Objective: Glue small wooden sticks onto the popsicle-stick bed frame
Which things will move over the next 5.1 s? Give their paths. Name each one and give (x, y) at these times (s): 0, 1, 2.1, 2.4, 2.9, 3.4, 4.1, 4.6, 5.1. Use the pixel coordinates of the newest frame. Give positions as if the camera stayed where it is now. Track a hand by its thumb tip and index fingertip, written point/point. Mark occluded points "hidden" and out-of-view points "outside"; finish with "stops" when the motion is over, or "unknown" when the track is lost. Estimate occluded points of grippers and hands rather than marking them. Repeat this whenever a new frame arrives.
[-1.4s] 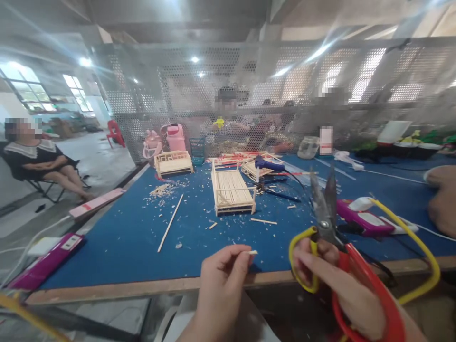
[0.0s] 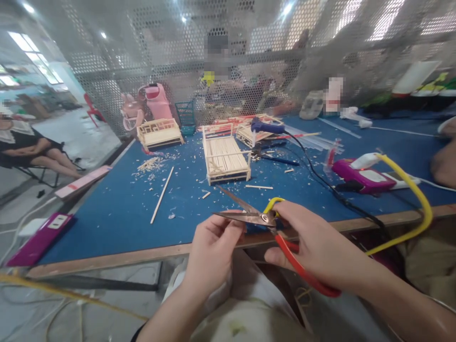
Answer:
scissors with red and yellow handles: (272, 223) (271, 227) (280, 228) (272, 224) (307, 197) (279, 175) stops
short wooden stick piece: hidden hidden (238, 212) (236, 214) (234, 217) (219, 200) (223, 166) (223, 166) (218, 163)
left hand: (249, 217)/(247, 227) (242, 224)/(250, 223) (239, 213)/(245, 222) (240, 219)/(254, 225) (235, 219)/(242, 229) (217, 202)/(214, 221) (206, 170)/(200, 168) (205, 176)/(196, 147) (210, 176)/(197, 146)
right hand: (266, 247)/(272, 232) (256, 251)/(273, 234) (282, 240)/(287, 245) (281, 240)/(276, 234) (291, 203)/(302, 213) (280, 177)/(296, 175) (227, 163)/(225, 167) (222, 161)/(228, 167) (218, 160)/(220, 164)

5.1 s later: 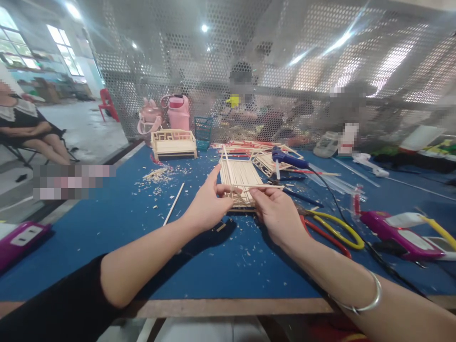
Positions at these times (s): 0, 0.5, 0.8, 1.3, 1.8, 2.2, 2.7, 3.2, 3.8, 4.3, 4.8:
short wooden stick piece: (247, 191) (243, 191) (242, 191) (243, 190) (240, 190) (237, 189) (242, 189) hidden hidden (281, 177) (273, 185)
left hand: (232, 203)/(219, 165) (231, 203)/(221, 166) (231, 204)/(221, 165) (219, 196)/(209, 161) (227, 192)/(215, 157) (233, 198)/(220, 161) (236, 181)/(225, 160) (236, 173)/(228, 170) (239, 192)/(227, 167) (208, 163)/(212, 164) (203, 161)/(210, 168)
right hand: (248, 187)/(247, 192) (244, 190)/(241, 190) (244, 190)/(240, 191) (245, 189)/(241, 190) (243, 192)/(238, 194) (240, 190)/(234, 191) (245, 189)/(241, 191) (311, 170)/(311, 174) (284, 177)/(282, 180) (281, 184)/(279, 188) (274, 193)/(277, 198)

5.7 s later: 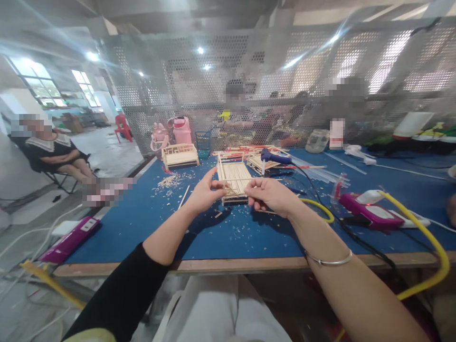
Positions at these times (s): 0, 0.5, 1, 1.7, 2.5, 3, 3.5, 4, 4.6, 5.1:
short wooden stick piece: (244, 193) (238, 191) (235, 188) (235, 187) stops
left hand: (226, 192)/(220, 167) (233, 191)/(217, 164) (231, 194)/(220, 164) (232, 193)/(220, 164) (233, 190)/(220, 164) (235, 188)/(221, 166) (228, 192)/(221, 166) (224, 193)/(222, 167) (214, 185)/(214, 170) (214, 179)/(212, 174)
right hand: (242, 193)/(248, 195) (239, 192)/(240, 190) (236, 183)/(237, 187) (234, 182)/(235, 188) (232, 182)/(232, 188) (231, 183)/(233, 187) (229, 183)/(233, 187) (231, 184)/(233, 187) stops

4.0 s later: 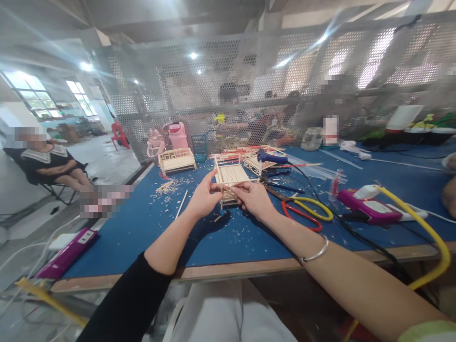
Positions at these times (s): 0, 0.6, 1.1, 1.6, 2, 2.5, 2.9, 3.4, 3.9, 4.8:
short wooden stick piece: (229, 188) (230, 189) (230, 189) (229, 189) (229, 188) (229, 188) (229, 188) (237, 193) (239, 190) (219, 217)
left hand: (222, 196)/(219, 171) (212, 189)/(211, 174) (212, 183)/(210, 178) (211, 182)/(212, 182) (210, 188)/(216, 185) (212, 189)/(223, 189) (209, 186)/(218, 184) (210, 183)/(215, 181) (211, 186)/(215, 181) (224, 224)/(222, 241)
right hand: (229, 187)/(231, 190) (230, 188)/(232, 190) (230, 188)/(232, 190) (230, 188)/(232, 190) (229, 188)/(232, 191) (230, 189)/(232, 190) (231, 188)/(232, 191) (237, 193)/(239, 197) (239, 192)/(240, 196) (245, 225)/(249, 224)

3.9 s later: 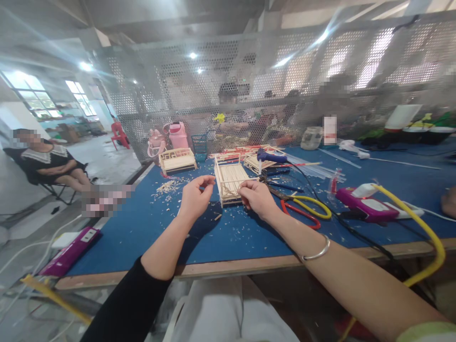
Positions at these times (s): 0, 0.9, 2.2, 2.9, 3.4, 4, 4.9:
short wooden stick piece: (239, 189) (220, 215) (198, 166) (214, 188) (214, 188) (215, 188) (216, 184)
blue hot glue gun: (271, 157) (271, 157) (265, 156) (266, 182) (257, 182) (261, 183) (263, 151)
left hand: (211, 185)/(215, 180) (224, 222)/(223, 239) (204, 163)/(202, 173) (217, 191)/(218, 197) (216, 191)/(218, 197) (216, 191)/(218, 197) (215, 184)/(219, 193)
right hand: (239, 191)/(240, 195) (245, 223)/(248, 223) (266, 163)/(263, 157) (270, 191)/(285, 211) (260, 187)/(268, 204) (262, 190)/(269, 203) (268, 149)/(263, 147)

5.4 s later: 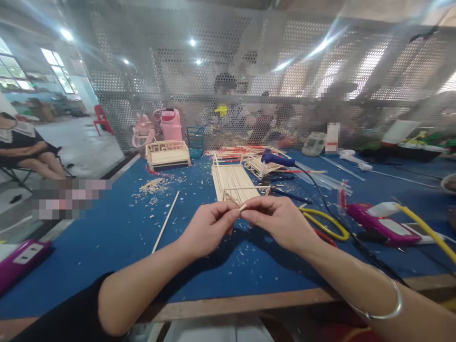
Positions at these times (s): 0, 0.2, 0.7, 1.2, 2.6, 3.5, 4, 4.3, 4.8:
short wooden stick piece: (242, 207) (243, 209) (246, 193) (237, 196) stops
left hand: (240, 211)/(238, 226) (241, 213)/(239, 227) (219, 205)/(217, 201) (224, 212)/(222, 205) (223, 212)/(222, 204) (212, 210)/(215, 200) (196, 186)/(190, 185) (193, 186)/(188, 187) (222, 205)/(215, 179)
right hand: (240, 214)/(239, 214) (241, 211)/(242, 213) (243, 193)/(244, 202) (235, 194)/(235, 200) (235, 196)/(233, 200) (244, 203)/(235, 195) (252, 205)/(253, 203) (332, 265)/(341, 283) (246, 217)/(242, 202)

